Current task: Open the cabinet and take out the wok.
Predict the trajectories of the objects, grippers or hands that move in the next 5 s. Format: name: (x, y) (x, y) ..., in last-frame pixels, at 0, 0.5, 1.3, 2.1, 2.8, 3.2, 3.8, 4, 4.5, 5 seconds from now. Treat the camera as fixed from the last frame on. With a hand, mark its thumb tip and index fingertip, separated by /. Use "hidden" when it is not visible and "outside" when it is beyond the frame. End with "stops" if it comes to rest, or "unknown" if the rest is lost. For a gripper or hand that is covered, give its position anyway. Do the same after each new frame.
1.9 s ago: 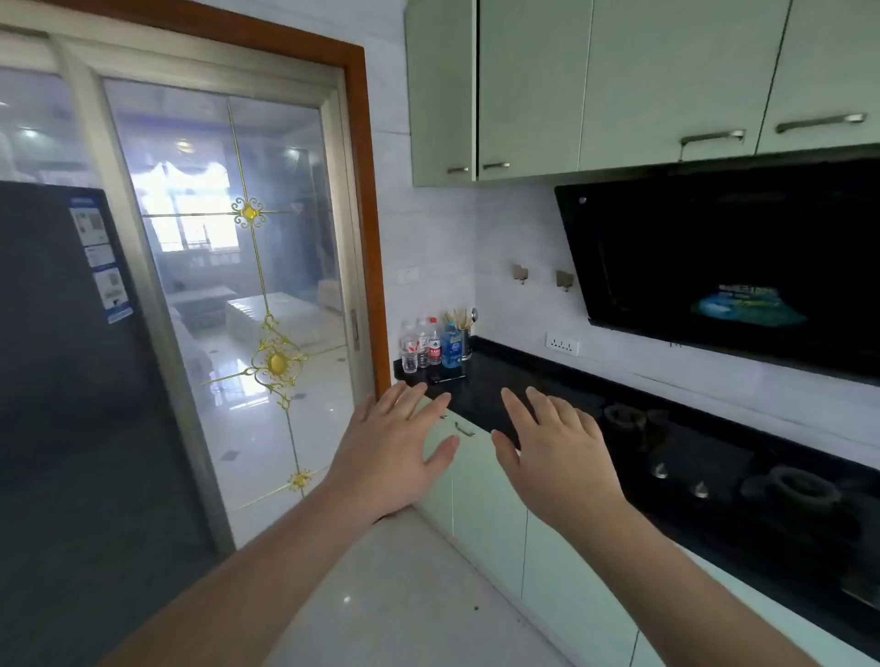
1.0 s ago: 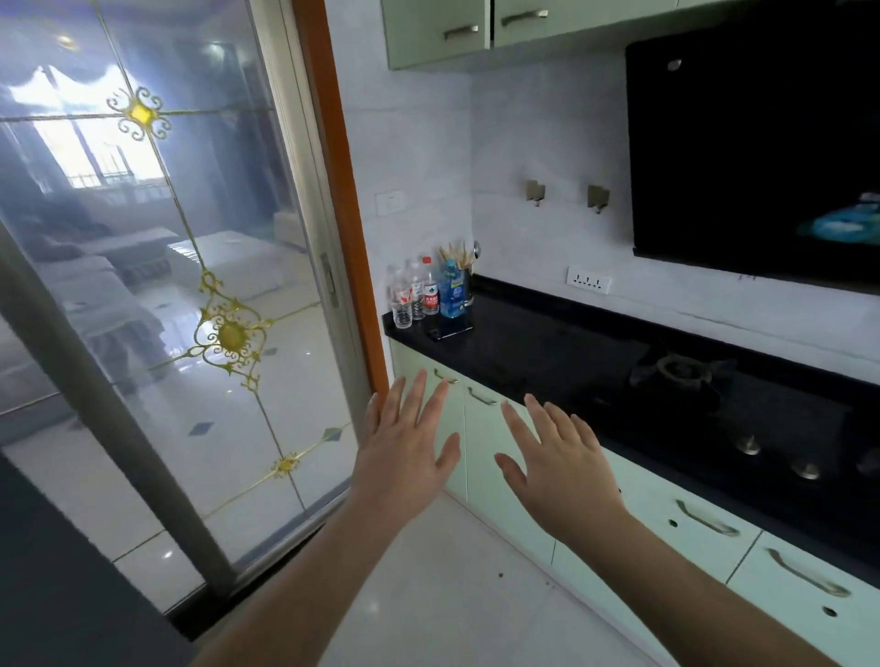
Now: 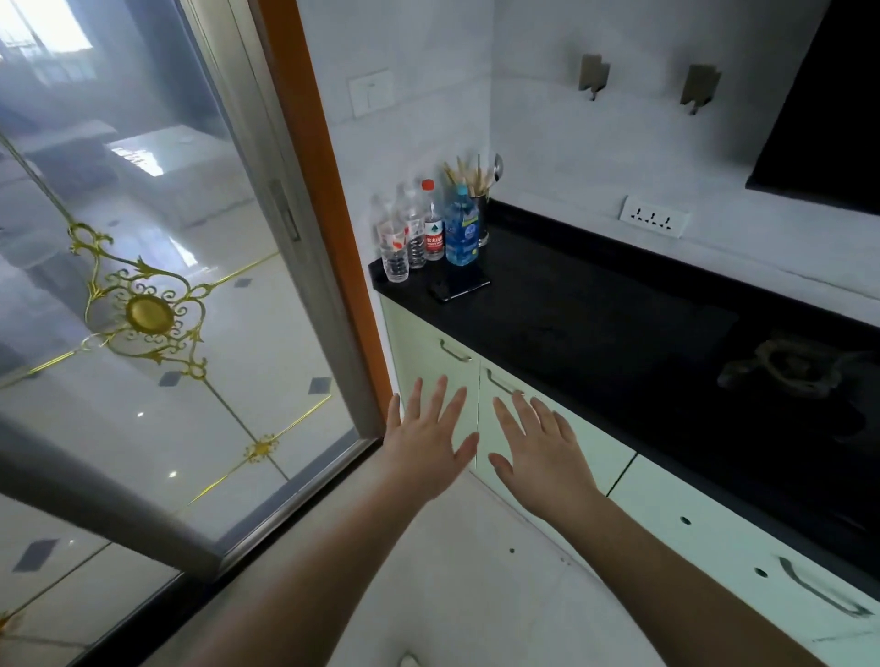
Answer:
pale green cabinet door: (435, 375) (435, 375) (435, 375) (435, 375) (431, 386) (426, 390) (415, 390) (406, 385) (405, 385) (395, 379)
pale green cabinet door: (543, 447) (543, 447) (543, 447) (543, 447) (554, 465) (545, 468) (547, 508) (553, 517) (572, 550) (595, 571)
left hand: (480, 429)/(463, 381) (435, 390)/(433, 355) (453, 375)/(460, 355) (439, 376)/(458, 357) (444, 376)/(463, 362) (424, 389)/(442, 370) (404, 408)/(418, 384) (390, 411)/(402, 386) (379, 408)/(397, 388) (343, 401)/(349, 392)
right hand: (490, 445)/(498, 393) (460, 416)/(464, 374) (465, 393)/(480, 372) (459, 381)/(487, 371) (462, 396)/(479, 407) (454, 395)/(461, 428) (451, 451)/(469, 484) (455, 483)/(486, 499) (478, 550)/(517, 557) (395, 456)/(427, 452)

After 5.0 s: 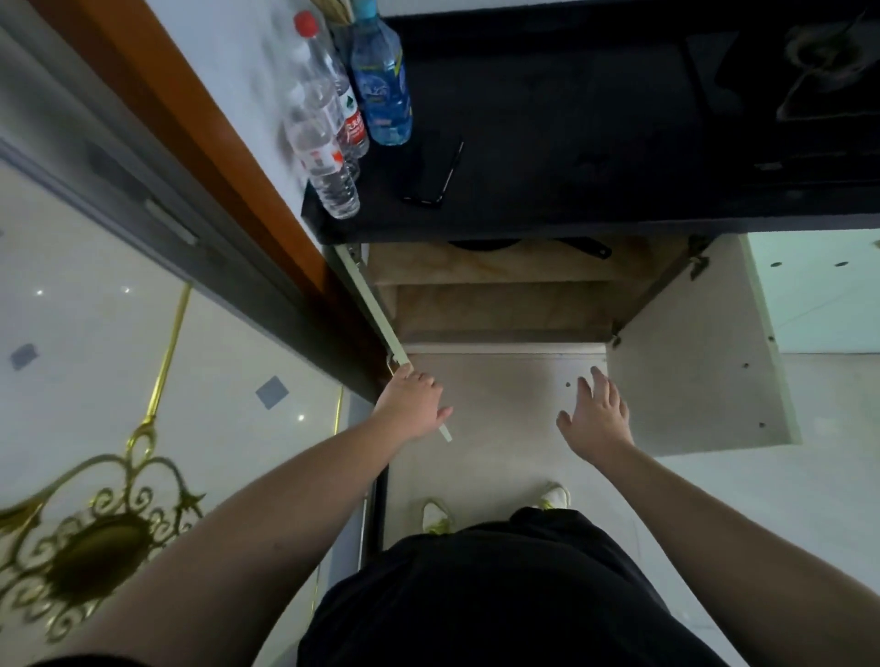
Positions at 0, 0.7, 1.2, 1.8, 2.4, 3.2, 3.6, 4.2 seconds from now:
pale green cabinet door: (385, 330) (371, 344) (361, 345) (345, 356) stops
left hand: (451, 404)/(430, 387) (339, 433)/(337, 419) (322, 427)/(328, 419) (503, 347)/(502, 317) (582, 285)/(573, 254) (561, 284)/(559, 257) (556, 278)/(556, 249) (544, 251)/(551, 258)
right hand: (563, 411)/(582, 379) (456, 415)/(464, 373) (440, 427)/(444, 385) (554, 371)/(577, 328) (614, 295)/(634, 257) (587, 277)/(602, 252) (575, 254)/(587, 233) (565, 258)/(575, 252)

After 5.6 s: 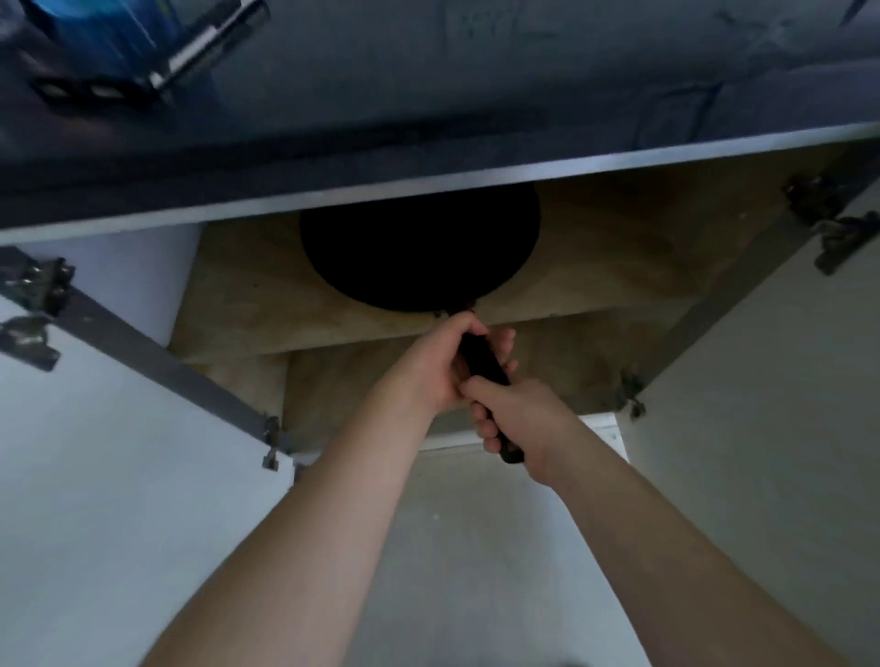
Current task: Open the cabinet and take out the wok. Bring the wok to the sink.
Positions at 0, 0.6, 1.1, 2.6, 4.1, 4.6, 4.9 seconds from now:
black wok with handle: (419, 245) (410, 304) outside hidden hidden hidden hidden
left hand: (491, 336)/(500, 336) (507, 466)/(495, 485) outside unknown
right hand: (461, 388)/(468, 396) (461, 629)/(463, 650) unknown

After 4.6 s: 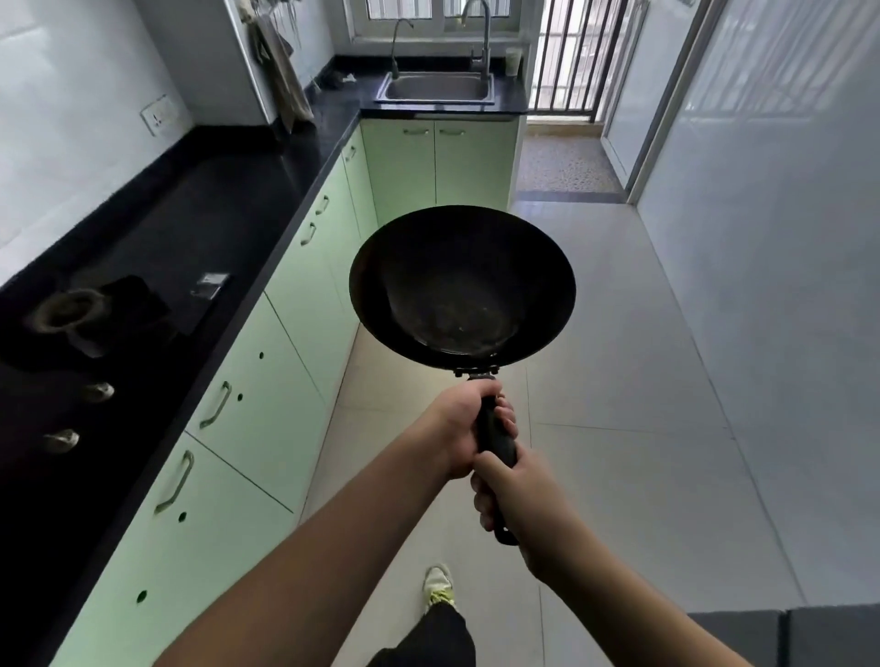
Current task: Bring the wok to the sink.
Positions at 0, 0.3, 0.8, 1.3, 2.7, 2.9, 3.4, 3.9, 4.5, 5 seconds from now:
black wok with handle: (462, 287) (452, 231) (457, 172) (494, 129) (448, 60) (455, 50) (434, 44) (406, 34) (432, 40) (442, 49)
left hand: (504, 391)/(498, 400) (490, 320)/(484, 323) (490, 243)/(483, 241) (513, 189)/(510, 184) (463, 100)/(459, 93) (468, 90)/(465, 83) (449, 79)/(446, 74) (423, 68)/(419, 62) (442, 70)/(441, 60) (450, 74)/(450, 65)
right hand: (474, 470)/(477, 477) (465, 375)/(467, 377) (470, 271)/(472, 272) (503, 204)/(504, 201) (455, 102)/(454, 99) (461, 91)/(461, 88) (442, 79)/(442, 77) (412, 65)/(413, 64) (434, 65)/(434, 63) (442, 67)/(444, 61)

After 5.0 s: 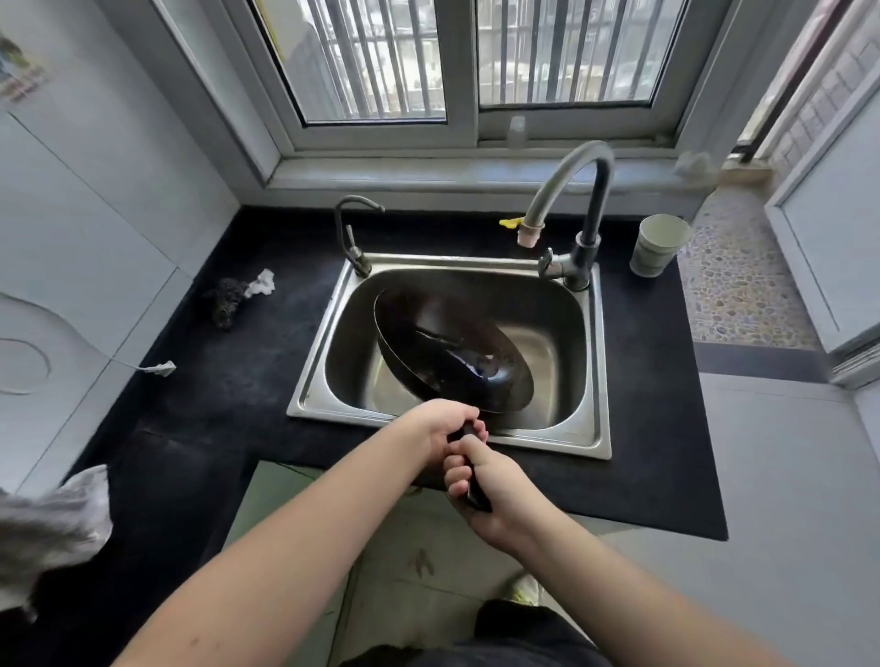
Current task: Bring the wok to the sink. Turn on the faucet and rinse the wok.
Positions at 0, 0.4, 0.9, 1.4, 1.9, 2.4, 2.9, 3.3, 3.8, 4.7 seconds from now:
black wok with handle: (452, 351) (448, 333) (437, 322) (459, 336) (454, 345) (433, 358) (453, 350) (475, 345) stops
left hand: (476, 415)/(473, 427) (475, 393)/(487, 408) (485, 390)/(483, 406) (478, 395)/(489, 411) (461, 403)/(462, 415) (437, 401)/(433, 417) (441, 398)/(442, 409) (457, 394)/(454, 404) (450, 413)/(448, 417) (448, 422)/(443, 421)
right hand: (446, 452)/(452, 447) (469, 416)/(480, 422) unknown

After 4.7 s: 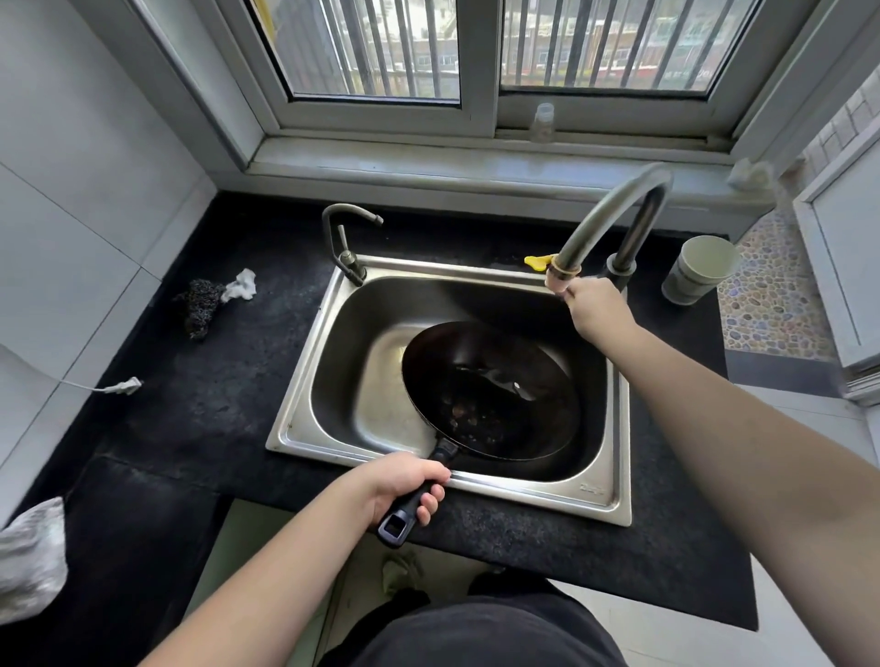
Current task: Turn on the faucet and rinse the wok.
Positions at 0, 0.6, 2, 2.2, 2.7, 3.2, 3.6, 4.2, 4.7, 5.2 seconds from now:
black wok with handle: (490, 391) (490, 389) (494, 391) (494, 391) (495, 394) (485, 395) (463, 405) (445, 411) (432, 383) (401, 398)
left hand: (449, 480)/(444, 481) (448, 480)/(444, 480) (452, 481)/(447, 482) (451, 482)/(447, 481) (454, 482)/(451, 483) (465, 476)/(464, 478) (453, 471)/(445, 480) (414, 518)/(416, 513) (387, 550)/(390, 542) (389, 538)/(388, 537)
right hand: (562, 286)/(564, 300) (556, 286)/(551, 287) (566, 289)/(561, 283) (566, 289)/(560, 284) (568, 293)/(560, 275) (528, 418)/(521, 444) (453, 439)/(433, 475) (395, 473)/(382, 506) (366, 501)/(358, 513) (362, 484)/(354, 511)

